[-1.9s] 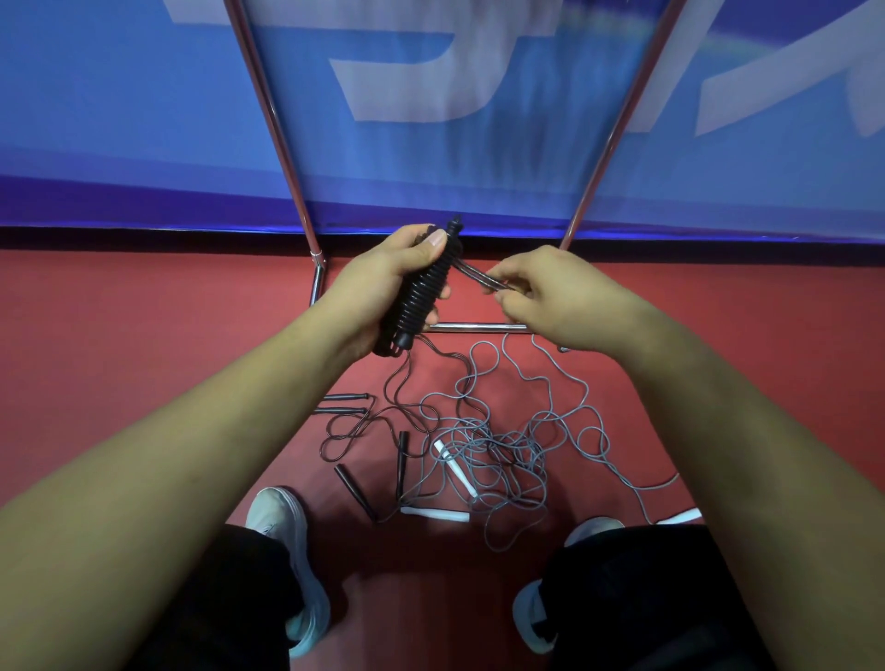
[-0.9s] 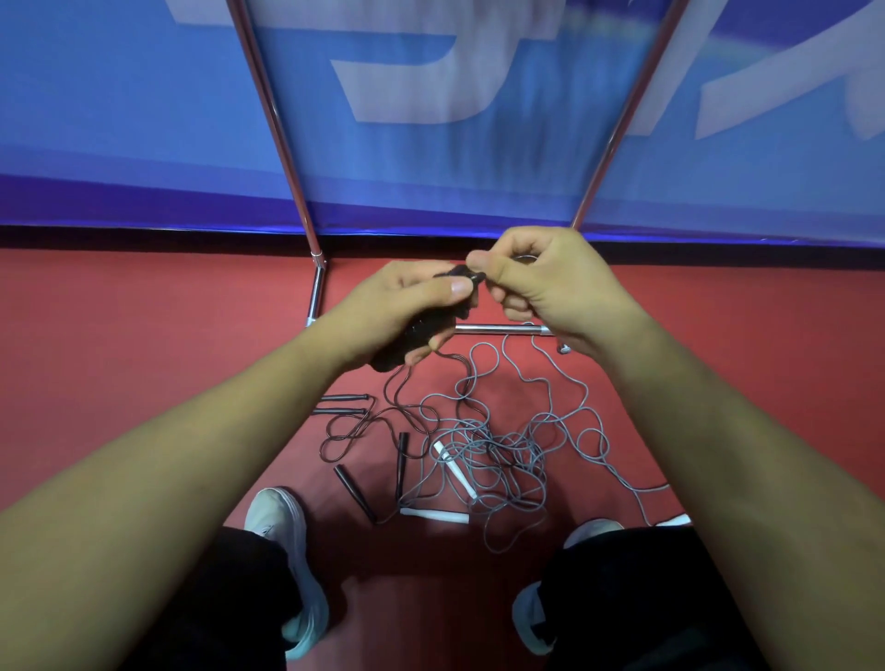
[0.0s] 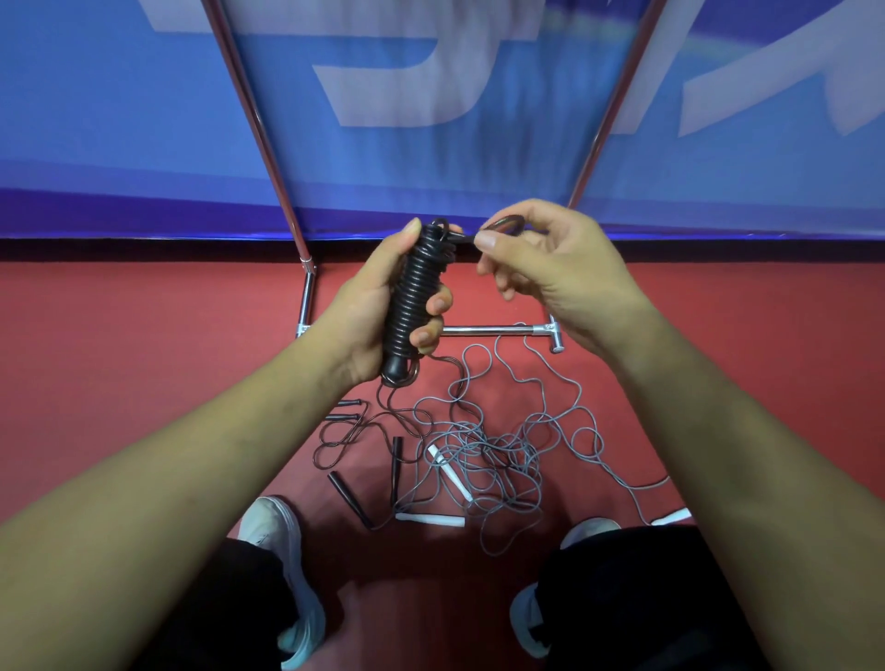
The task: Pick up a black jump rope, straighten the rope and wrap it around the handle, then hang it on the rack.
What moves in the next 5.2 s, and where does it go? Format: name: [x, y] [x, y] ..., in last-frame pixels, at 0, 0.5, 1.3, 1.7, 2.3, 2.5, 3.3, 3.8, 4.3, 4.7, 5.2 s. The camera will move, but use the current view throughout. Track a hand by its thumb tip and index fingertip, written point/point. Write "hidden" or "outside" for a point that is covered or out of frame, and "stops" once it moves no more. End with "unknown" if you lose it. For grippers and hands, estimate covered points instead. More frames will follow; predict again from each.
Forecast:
coiled black jump rope: [416, 300] [419, 316] [424, 313] [432, 309] [414, 297] [416, 297] [427, 305] [431, 317] [424, 315] [429, 313] [423, 298]
left hand: [422, 223]/[465, 244] [445, 247]/[460, 283] [445, 250]/[468, 293] [440, 238]/[472, 257] [416, 230]/[447, 255] [421, 229]/[459, 251] [434, 233]/[482, 261] [460, 253]/[489, 280] [453, 251]/[477, 287] [453, 247]/[468, 272] [445, 226]/[457, 261]
right hand: [482, 238]/[487, 238] [466, 260]/[458, 251] [490, 262]/[484, 244] [485, 276]/[482, 270] [484, 241]/[487, 238] [492, 218]/[496, 223] [474, 250]/[481, 255] [482, 266]/[477, 255] [476, 269]/[481, 257] [471, 254]/[486, 252] [462, 254]/[481, 244]

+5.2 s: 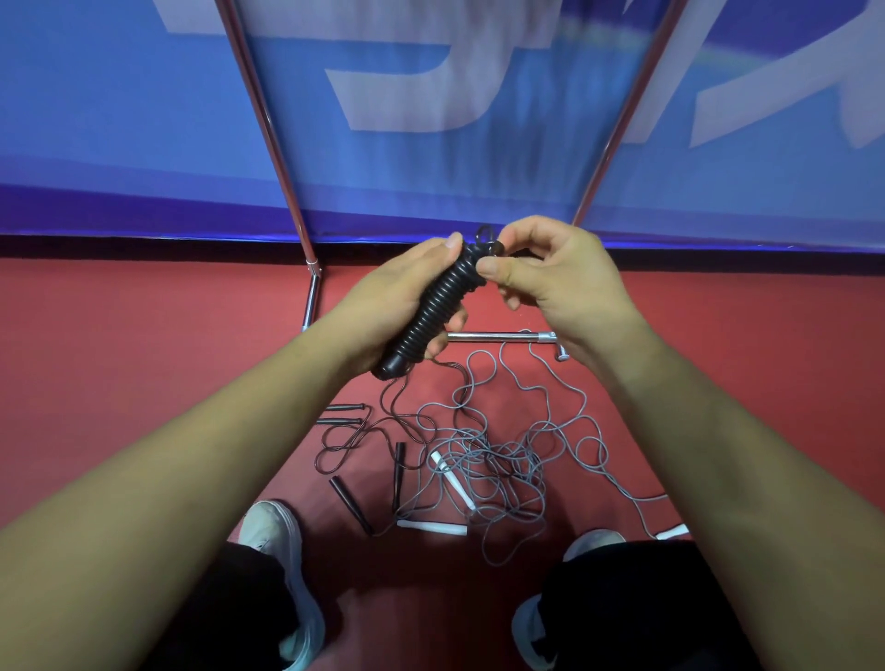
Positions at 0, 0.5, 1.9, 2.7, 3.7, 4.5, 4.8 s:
coiled black jump rope: [436, 307] [423, 297] hidden outside hidden hidden hidden
black jump rope with slim handles: [351, 422] [351, 422] [351, 422] [351, 422] [351, 422] [374, 404] [405, 385]
left hand: [461, 234]/[471, 270] [451, 236]/[471, 250] outside outside [450, 319]/[443, 323] [415, 425]/[414, 418] [427, 376]/[426, 376]
right hand: [477, 264]/[497, 254] [509, 227]/[509, 227] outside outside [507, 335]/[519, 340] [450, 438]/[457, 434] [437, 395]/[436, 401]

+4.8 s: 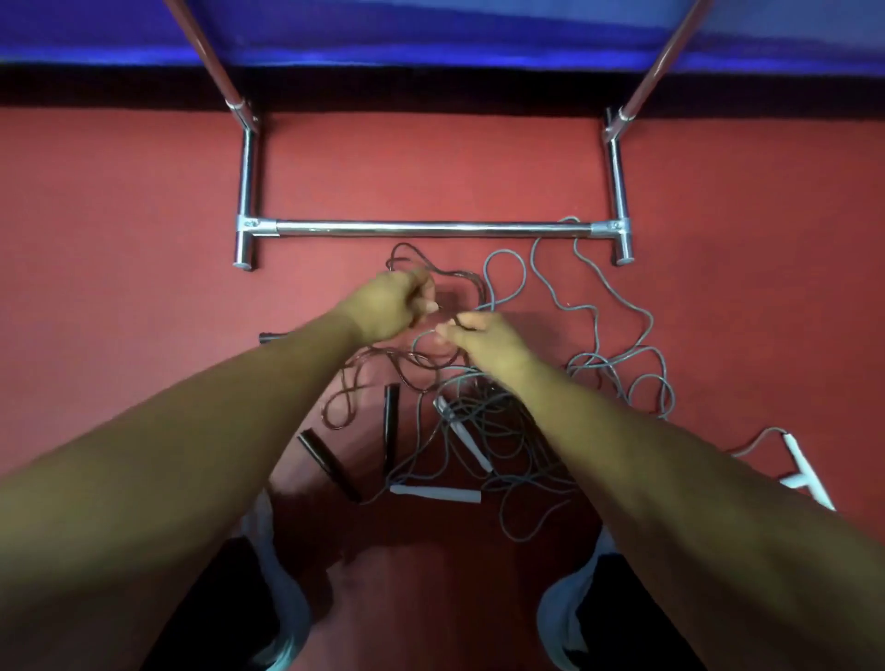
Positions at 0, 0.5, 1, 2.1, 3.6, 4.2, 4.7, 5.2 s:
left hand: [425, 304]/[424, 306] [407, 234]/[392, 253] unknown
right hand: [441, 334]/[441, 342] outside unknown

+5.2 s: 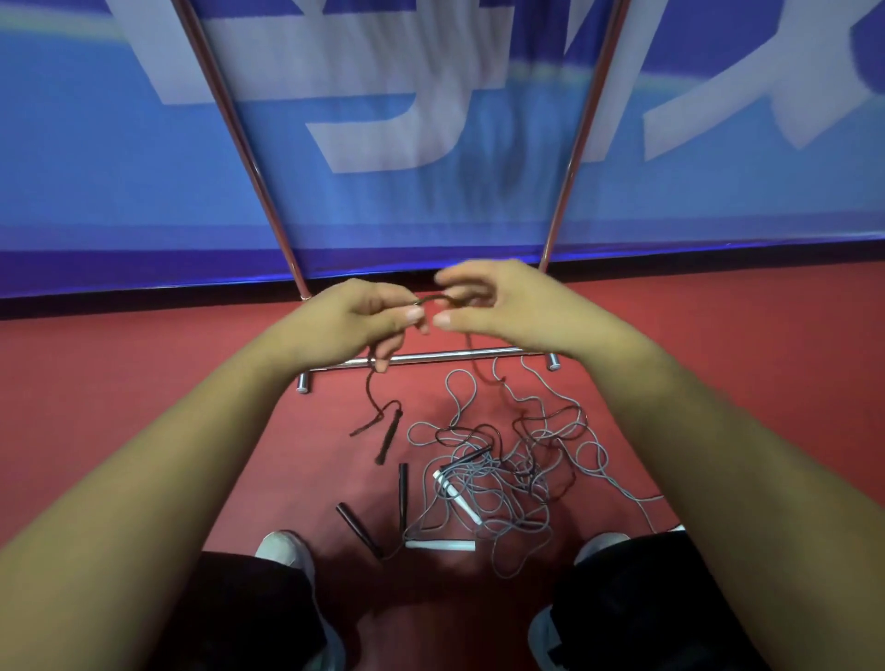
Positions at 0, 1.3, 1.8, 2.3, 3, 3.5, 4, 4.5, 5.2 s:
black jump rope with slim handles: [387, 408] [450, 407] [459, 323] [426, 415] [483, 332] [428, 391] [386, 357] [302, 262] [394, 301]
left hand: [419, 308]/[419, 334] [410, 275]/[418, 315] [392, 318]/[369, 343] [429, 370]/[422, 373] [440, 326]/[425, 264] [414, 365]/[414, 361] [404, 312]/[423, 335] [279, 224]/[288, 222] [415, 324]/[406, 336]
right hand: [436, 329]/[436, 298] [435, 279]/[434, 304] [547, 234]/[543, 254] [456, 267]/[454, 292] [468, 271]/[461, 291] [496, 238]/[491, 259] [532, 212]/[521, 235] [532, 371]/[535, 377] [427, 328]/[441, 344]

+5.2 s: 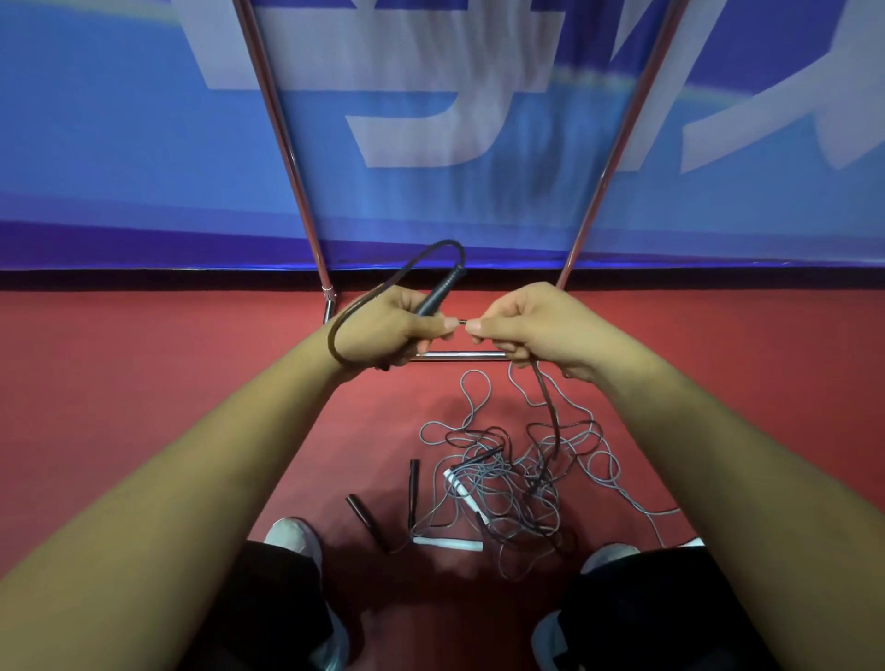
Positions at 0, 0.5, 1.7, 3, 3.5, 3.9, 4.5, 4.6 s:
black jump rope with slim handles: [436, 297] [336, 314] [368, 308] [449, 298] [337, 264] [436, 281] [360, 271] [355, 262]
left hand: [455, 322]/[446, 333] [341, 314]/[332, 334] [379, 316]/[381, 314] [463, 306]/[473, 309] [359, 238]/[354, 252] [452, 288]/[462, 283] [381, 243]/[375, 259] [373, 261]/[375, 265]
right hand: [466, 327]/[480, 344] [539, 356]/[540, 366] [596, 388]/[602, 392] [484, 334]/[484, 341] [587, 398]/[593, 406] [506, 353]/[511, 360] [572, 380]/[580, 391] [572, 365]/[584, 380]

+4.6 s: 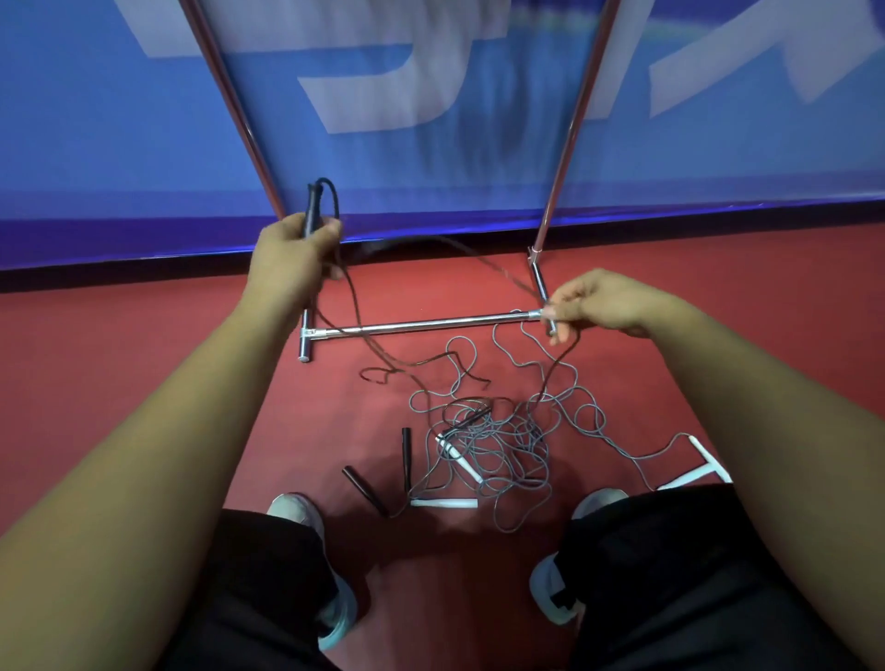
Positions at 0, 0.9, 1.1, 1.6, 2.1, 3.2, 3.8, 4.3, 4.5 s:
black jump rope with slim handles: [315, 228] [325, 225] [349, 227] [378, 231] [381, 229] [442, 305] [454, 295] [475, 295] [475, 293]
left hand: [334, 226]/[337, 230] [350, 213]/[350, 219] [369, 237]/[374, 226] [408, 223]/[404, 236] [400, 238]/[408, 227] [457, 282]/[478, 298] [470, 288]/[493, 295] [490, 309]/[506, 310] [488, 312]/[509, 314]
right hand: [545, 317]/[557, 331] [551, 327]/[556, 339] [516, 258]/[512, 271] [495, 296]/[511, 308] [486, 306]/[498, 315] [470, 240]/[476, 235] [496, 238]/[511, 257] [502, 236]/[514, 234] [501, 229]/[511, 227]

